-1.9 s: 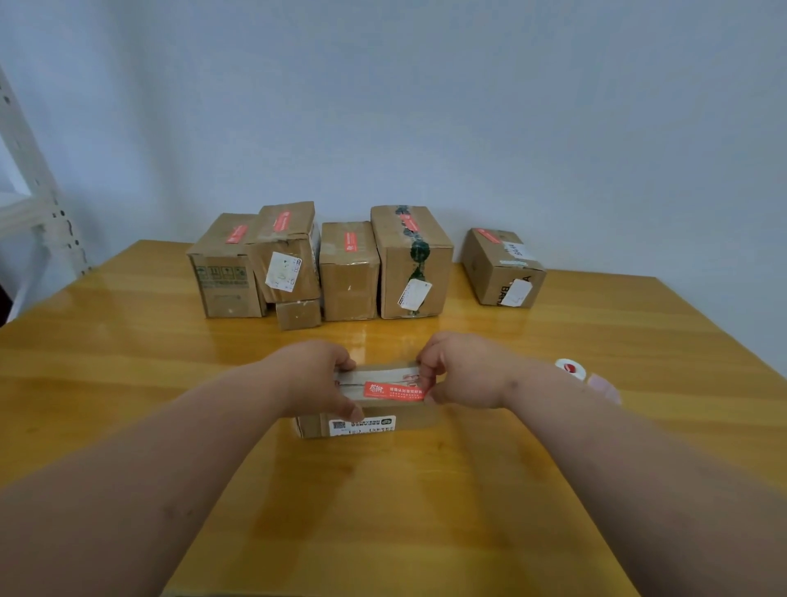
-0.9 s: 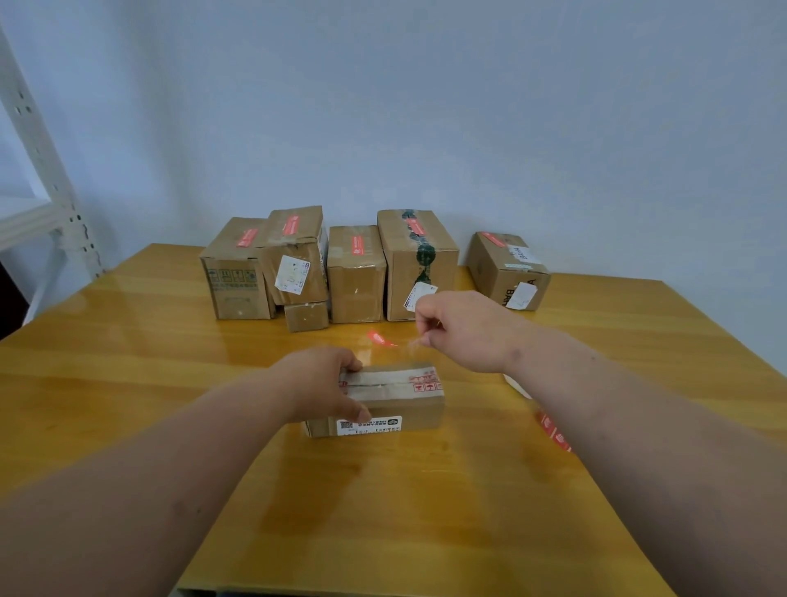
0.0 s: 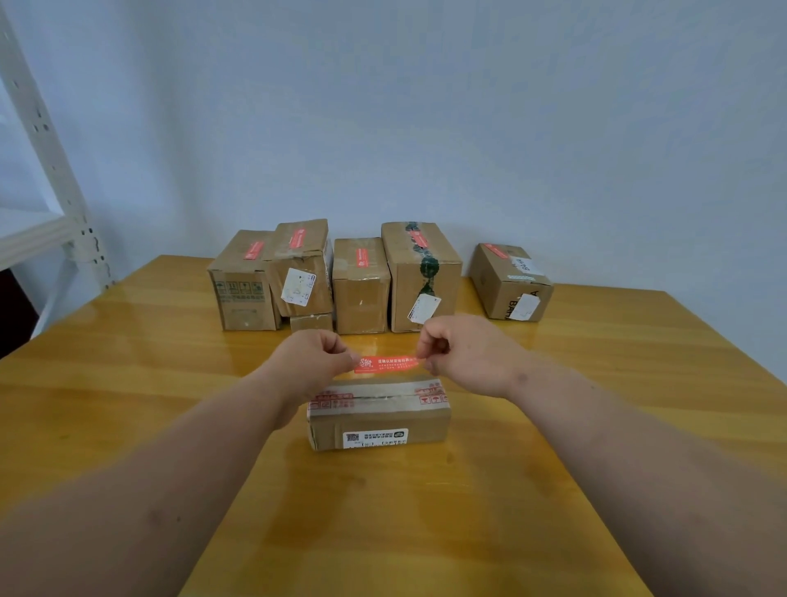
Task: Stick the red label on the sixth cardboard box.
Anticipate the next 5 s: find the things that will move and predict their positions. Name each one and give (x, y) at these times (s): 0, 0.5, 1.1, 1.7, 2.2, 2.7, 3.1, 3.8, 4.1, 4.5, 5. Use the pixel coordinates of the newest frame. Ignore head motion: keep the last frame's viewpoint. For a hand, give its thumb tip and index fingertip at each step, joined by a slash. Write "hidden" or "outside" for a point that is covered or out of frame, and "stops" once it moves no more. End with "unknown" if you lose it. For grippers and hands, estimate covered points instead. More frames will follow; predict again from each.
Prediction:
red label: (386, 364) (384, 366) (381, 387) (381, 392) (383, 395) (378, 398) (385, 403) stops
left hand: (361, 355)/(353, 368) (362, 353)/(351, 367) (356, 380)/(349, 391) (355, 382)/(346, 390) (359, 385)/(350, 389) (374, 386)/(352, 369) (368, 395)/(358, 369) (367, 385)/(357, 370) (356, 390)/(358, 367) (360, 394)/(360, 365) (366, 398)/(360, 365)
right hand: (425, 358)/(418, 357) (401, 356)/(416, 362) (403, 373)/(401, 369) (402, 382)/(401, 373) (400, 387)/(400, 373) (374, 385)/(403, 362) (398, 400)/(401, 371) (394, 389)/(395, 382) (415, 388)/(398, 381) (408, 402)/(395, 380) (391, 395)/(394, 383)

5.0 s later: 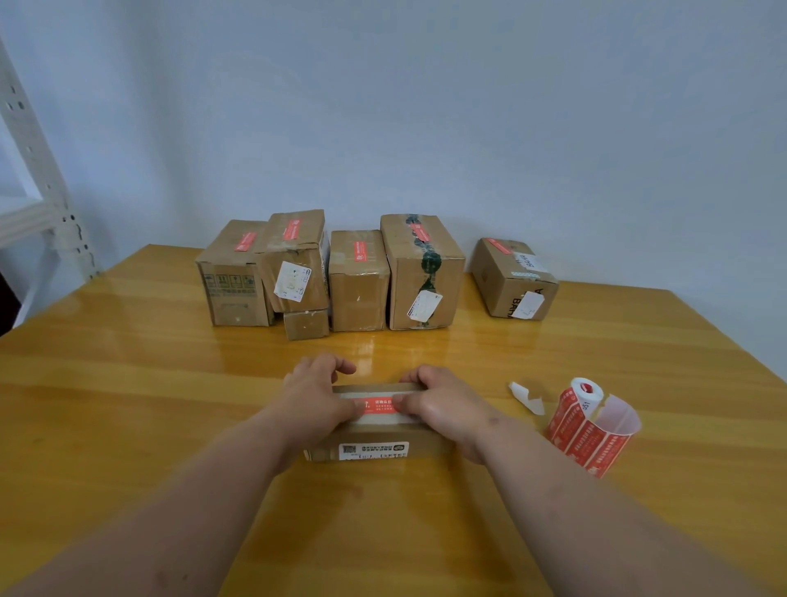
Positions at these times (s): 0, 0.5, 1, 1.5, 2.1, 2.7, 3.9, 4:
left hand: (363, 401)/(357, 366) (355, 394)/(354, 365) (366, 385)/(352, 369) (366, 401)/(357, 367) (354, 440)/(365, 390) (347, 371)/(317, 389) (394, 410)/(375, 369) (395, 412)/(376, 378)
right hand: (390, 398)/(393, 385) (410, 389)/(395, 382) (389, 392)/(392, 389) (402, 410)/(392, 378) (415, 432)/(403, 380) (423, 379)/(437, 395) (441, 385)/(449, 396) (434, 383)/(446, 390)

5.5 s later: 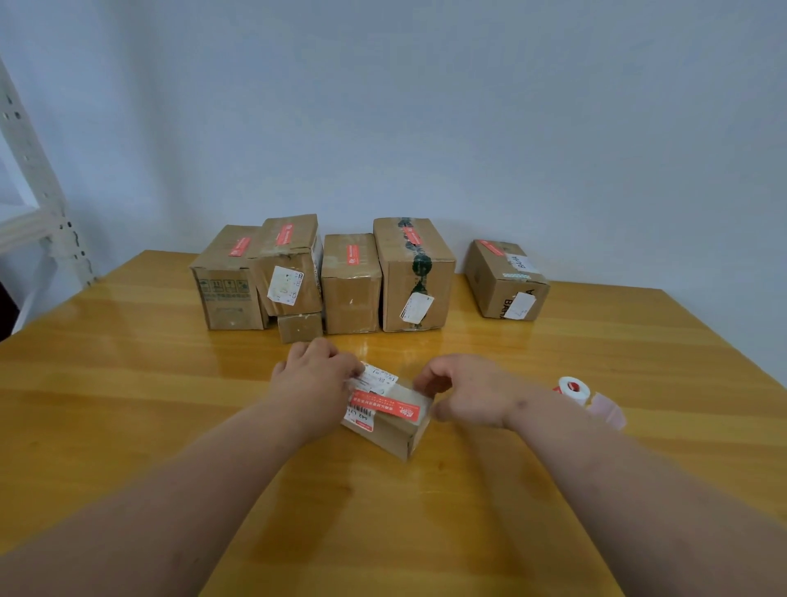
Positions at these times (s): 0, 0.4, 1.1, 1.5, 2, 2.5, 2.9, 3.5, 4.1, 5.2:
small narrow cardboard box: (373, 406) (380, 417) (388, 423) (391, 426) (393, 430) (394, 429) (391, 430) (389, 444) (382, 424) (382, 424)
red label: (385, 405) (370, 420) (377, 424) (381, 426) (379, 429) (382, 425) (377, 419) (372, 402) (404, 396) (395, 368)
left hand: (356, 374)/(366, 357) (361, 390)/(377, 367) (374, 412)/(377, 388) (377, 406)/(379, 405) (380, 392)/(372, 398) (387, 380)/(384, 393) (382, 370)/(382, 385) (376, 358)/(378, 372) (404, 369)/(369, 341) (376, 371)/(367, 381)
right hand: (426, 409)/(409, 377) (420, 407)/(415, 402) (396, 387)/(388, 349) (393, 398)/(392, 352) (395, 403)/(396, 354) (394, 400)/(397, 354) (397, 401)/(402, 355) (409, 381)/(399, 363) (410, 366)/(404, 353) (416, 352)/(415, 349)

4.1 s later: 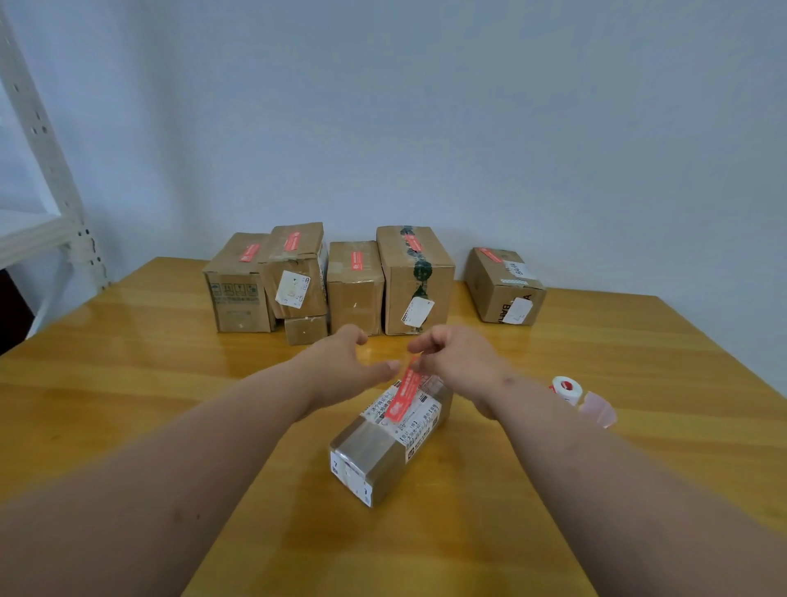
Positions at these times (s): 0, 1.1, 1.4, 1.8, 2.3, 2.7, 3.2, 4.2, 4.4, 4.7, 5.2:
small narrow cardboard box: (391, 437) (391, 437) (391, 437) (391, 437) (391, 437) (391, 437) (391, 437) (390, 406) stops
red label: (405, 393) (396, 366) (390, 376) (387, 384) (388, 388) (388, 389) (389, 390) (397, 392) (390, 396) stops
left hand: (405, 366)/(372, 341) (379, 368)/(370, 379) (373, 377)/(361, 384) (371, 382)/(357, 388) (370, 385)/(357, 393) (372, 384)/(357, 391) (369, 391)/(358, 394) (381, 377)/(363, 381) (387, 391)/(364, 379) (374, 392)/(367, 383) (383, 382)/(365, 381)
right hand: (411, 364)/(405, 352) (416, 351)/(415, 349) (404, 354)/(405, 359) (398, 366)/(401, 371) (401, 369)/(405, 373) (403, 369)/(408, 372) (408, 366)/(410, 371) (408, 373)/(415, 381) (393, 392)/(416, 372) (422, 389)/(417, 386) (388, 382)/(412, 383)

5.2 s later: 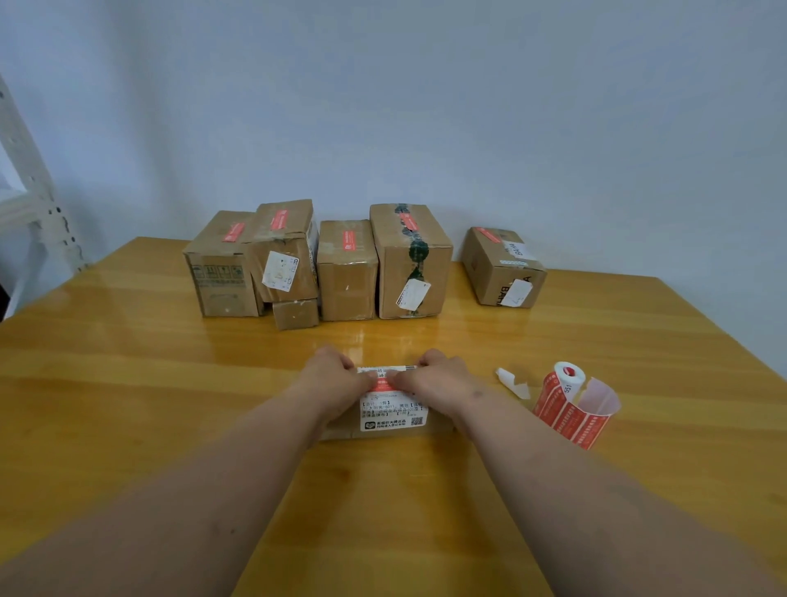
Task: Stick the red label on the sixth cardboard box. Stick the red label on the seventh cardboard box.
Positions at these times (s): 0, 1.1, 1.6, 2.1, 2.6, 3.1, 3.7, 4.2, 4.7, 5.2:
small narrow cardboard box: (386, 405) (387, 406) (386, 406) (378, 407) (408, 425) (493, 338) (465, 318) (435, 313) (438, 288) (440, 285)
red label: (385, 385) (387, 385) (390, 386) (379, 389) (403, 399) (437, 347) (468, 300) (440, 300) (442, 278) (442, 271)
left hand: (377, 370)/(358, 368) (370, 365)/(357, 367) (376, 376)/(357, 368) (336, 382)/(357, 368) (365, 367)/(365, 358) (415, 336)/(407, 319) (396, 325)/(382, 305) (352, 320)/(341, 299) (381, 318)/(373, 302) (406, 316)/(405, 328)
right hand: (382, 369)/(407, 369) (392, 360)/(405, 371) (395, 377)/(402, 372) (409, 434)/(401, 363) (406, 460)/(403, 360) (476, 322)/(503, 308) (440, 311)/(482, 293) (404, 313)/(450, 292) (447, 300)/(455, 277) (476, 263)/(522, 244)

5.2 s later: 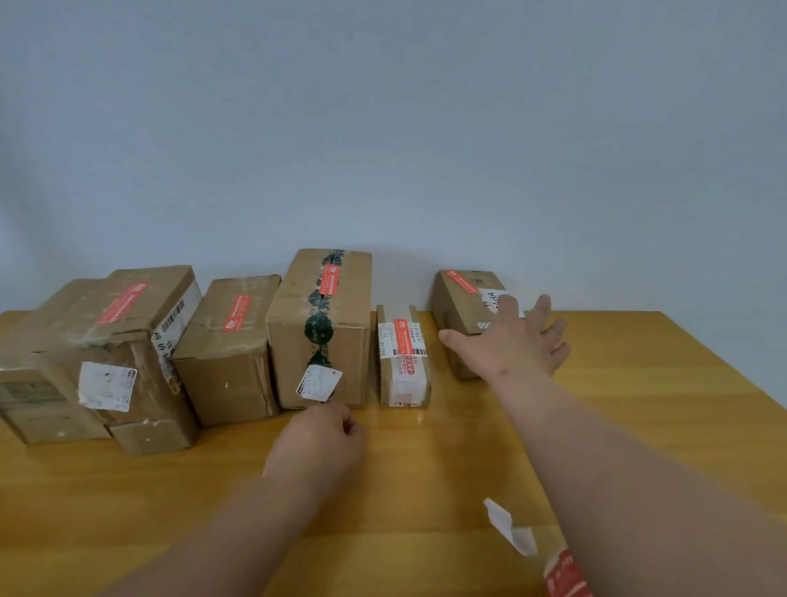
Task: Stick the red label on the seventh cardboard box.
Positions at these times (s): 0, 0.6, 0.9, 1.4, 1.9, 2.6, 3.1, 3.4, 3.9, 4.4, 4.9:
cardboard box printed BAHA: (476, 320) (506, 284) (459, 311) (300, 596) outside stops
red label: (461, 282) (489, 242) (435, 240) outside (265, 584) outside outside outside outside outside outside
left hand: (356, 421)/(354, 438) (376, 424)/(379, 435) (335, 418)/(338, 418) (175, 570)/(190, 535) outside/(271, 566) (256, 581)/(316, 556) (280, 567)/(296, 582) (280, 563)/(285, 584) (252, 561)/(282, 558) outside/(243, 497) outside/(230, 512)
right hand: (448, 332)/(505, 299) (486, 320)/(545, 284) (485, 373)/(546, 286) outside/(365, 486) (331, 567)/(329, 498) (346, 563)/(312, 497) (345, 569)/(311, 497) (342, 570)/(308, 501) (338, 580)/(310, 513) outside/(284, 579) outside

